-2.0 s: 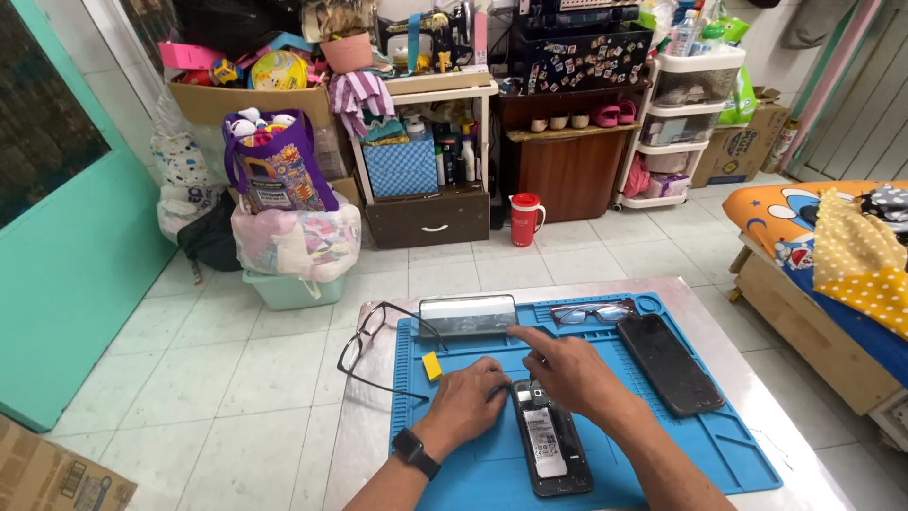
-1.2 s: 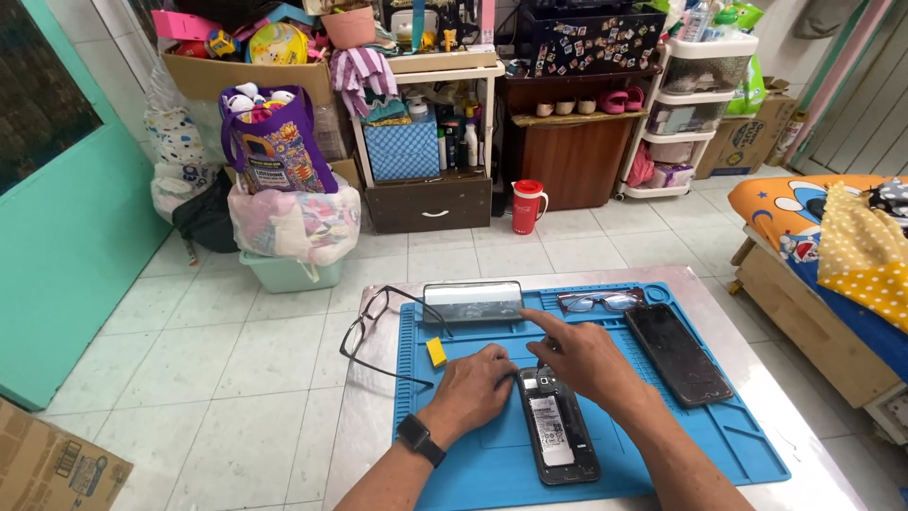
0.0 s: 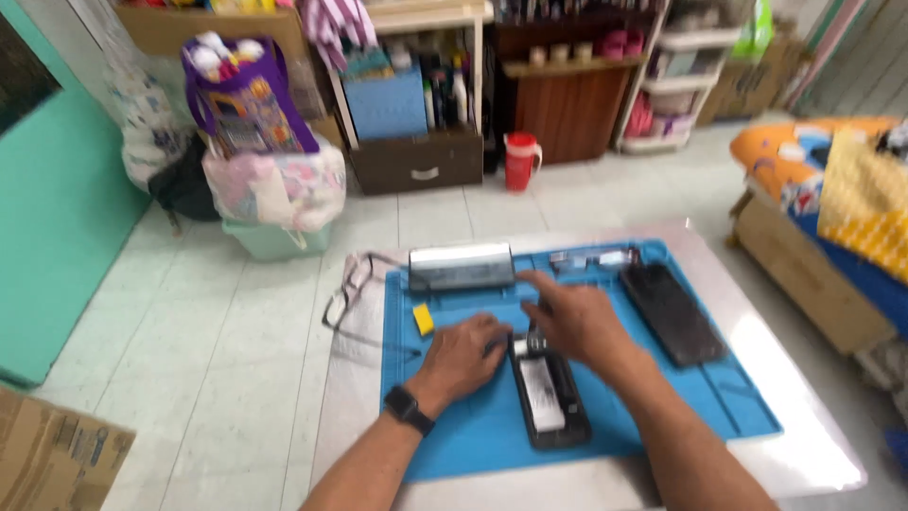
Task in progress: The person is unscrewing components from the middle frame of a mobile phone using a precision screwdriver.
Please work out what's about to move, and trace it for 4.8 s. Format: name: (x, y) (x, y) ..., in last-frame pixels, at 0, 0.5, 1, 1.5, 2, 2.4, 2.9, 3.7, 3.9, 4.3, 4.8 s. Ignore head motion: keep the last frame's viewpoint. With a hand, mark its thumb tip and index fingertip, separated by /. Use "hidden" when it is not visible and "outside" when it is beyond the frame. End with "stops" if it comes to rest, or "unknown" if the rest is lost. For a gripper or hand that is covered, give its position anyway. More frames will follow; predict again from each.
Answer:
black precision screwdriver: (539, 312) (582, 281) (576, 289) stops
right hand: (531, 309)/(521, 276) (567, 261)/(567, 248) (558, 271)/(557, 259) (556, 272)/(556, 262) (555, 290)/(562, 282) (567, 289)/(546, 270) (557, 279)/(556, 272) stops

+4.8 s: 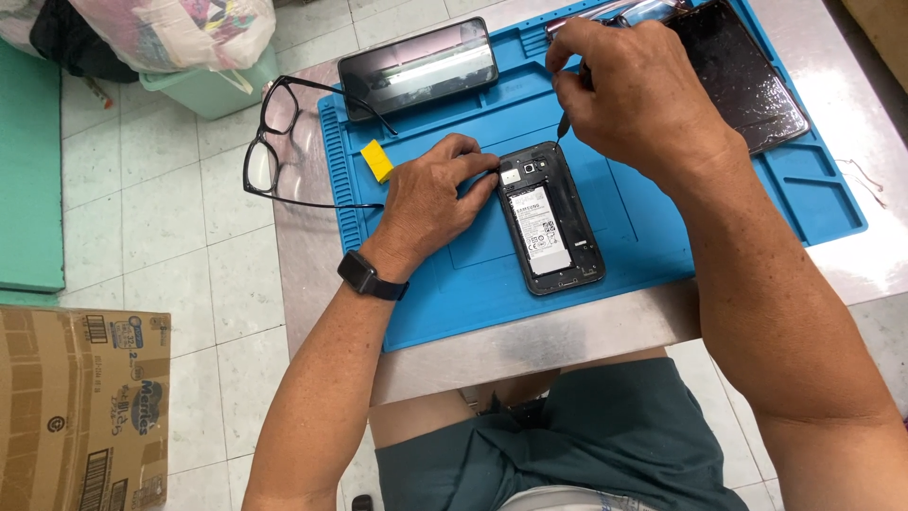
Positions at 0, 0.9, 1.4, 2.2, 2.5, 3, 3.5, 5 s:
black precision screwdriver: (579, 87) (578, 89) (577, 88) (564, 96) (560, 94) (544, 110) (542, 112) (552, 96)
right hand: (563, 73)/(555, 60) (559, 73)/(555, 61) (558, 74)/(553, 61) (544, 76)/(546, 71) (533, 93)/(540, 60) (547, 96)/(498, 37) (537, 107)/(500, 59) (558, 106)/(518, 41)

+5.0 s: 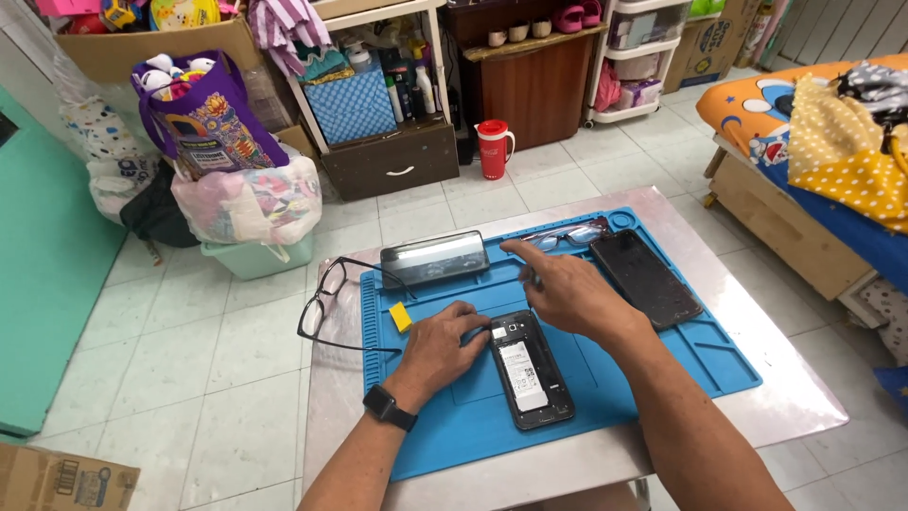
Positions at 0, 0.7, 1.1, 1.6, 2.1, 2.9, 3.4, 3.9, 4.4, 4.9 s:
right hand: (533, 285)/(505, 244) (521, 281)/(502, 241) (512, 270)/(500, 246) (531, 274)/(507, 246) (524, 287)/(489, 255) (528, 281)/(502, 250) (528, 279)/(504, 249) (529, 268)/(519, 252) (520, 276)/(499, 255) (527, 284)/(488, 258)

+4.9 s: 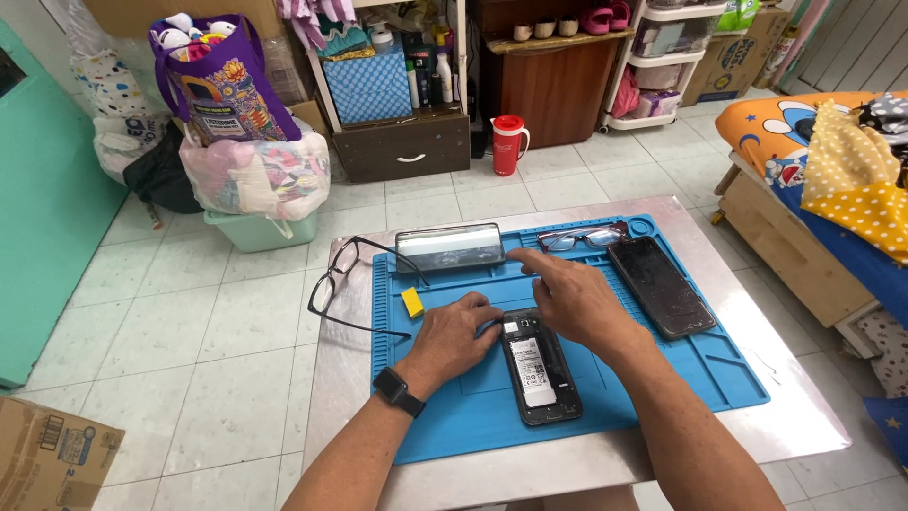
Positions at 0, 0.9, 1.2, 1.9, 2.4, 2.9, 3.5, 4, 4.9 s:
left hand: (499, 323)/(500, 316) (500, 324)/(500, 316) (499, 324)/(501, 316) (499, 324)/(501, 315) (498, 324)/(500, 316) (499, 324)/(500, 314) (515, 319)/(505, 303) (516, 318)/(501, 293) (504, 324)/(500, 310)
right hand: (544, 281)/(508, 252) (547, 273)/(534, 243) (552, 272)/(534, 248) (546, 273)/(525, 249) (543, 277)/(519, 254) (534, 284)/(524, 243) (549, 277)/(524, 249) stops

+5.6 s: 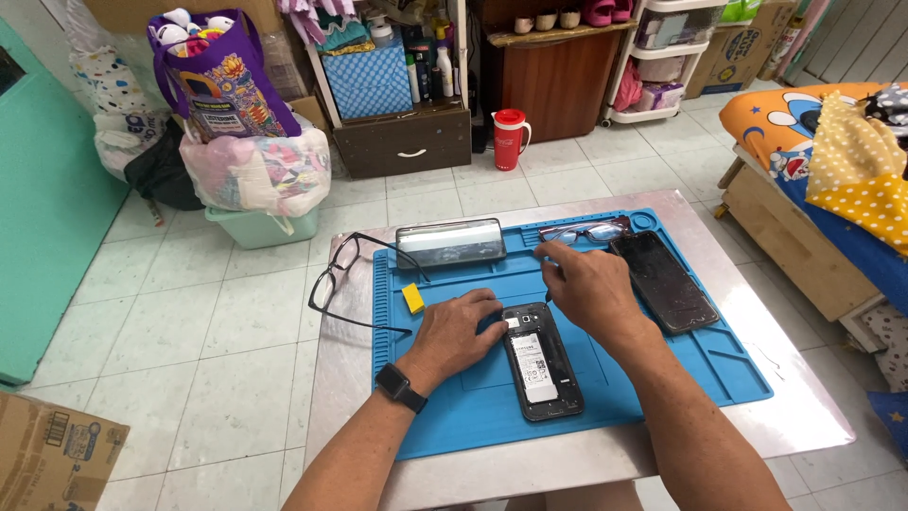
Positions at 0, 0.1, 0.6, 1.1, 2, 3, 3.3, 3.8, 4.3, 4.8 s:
right hand: (555, 264)/(543, 251) (547, 265)/(533, 253) (550, 274)/(527, 251) (544, 271)/(526, 251) (537, 280)/(513, 245) (539, 268)/(529, 244) (556, 277)/(538, 232) (549, 274)/(529, 241) (556, 264)/(552, 241) (552, 266)/(530, 231)

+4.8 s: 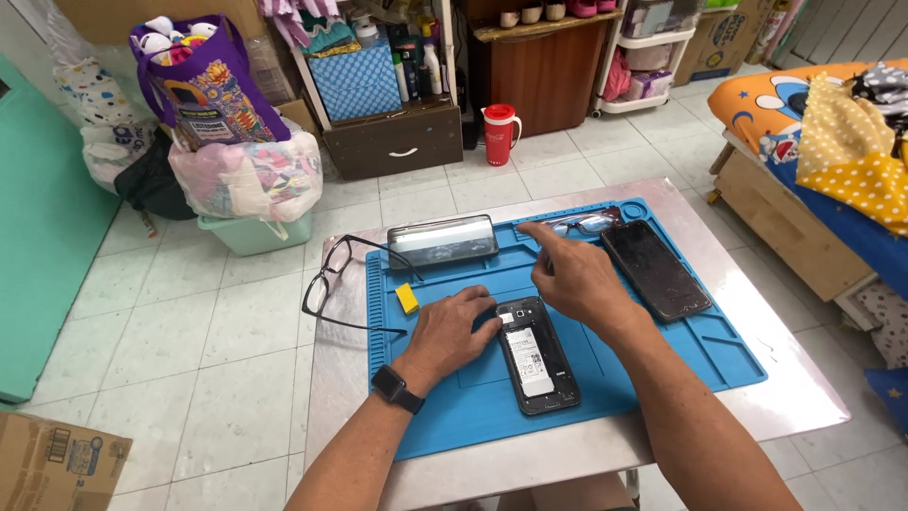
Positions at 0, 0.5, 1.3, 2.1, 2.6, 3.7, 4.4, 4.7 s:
right hand: (545, 260)/(521, 226) (540, 270)/(512, 241) (548, 266)/(524, 237) (531, 266)/(518, 229) (531, 266)/(505, 241) (537, 266)/(508, 240) (548, 264)/(532, 230) (543, 266)/(530, 236)

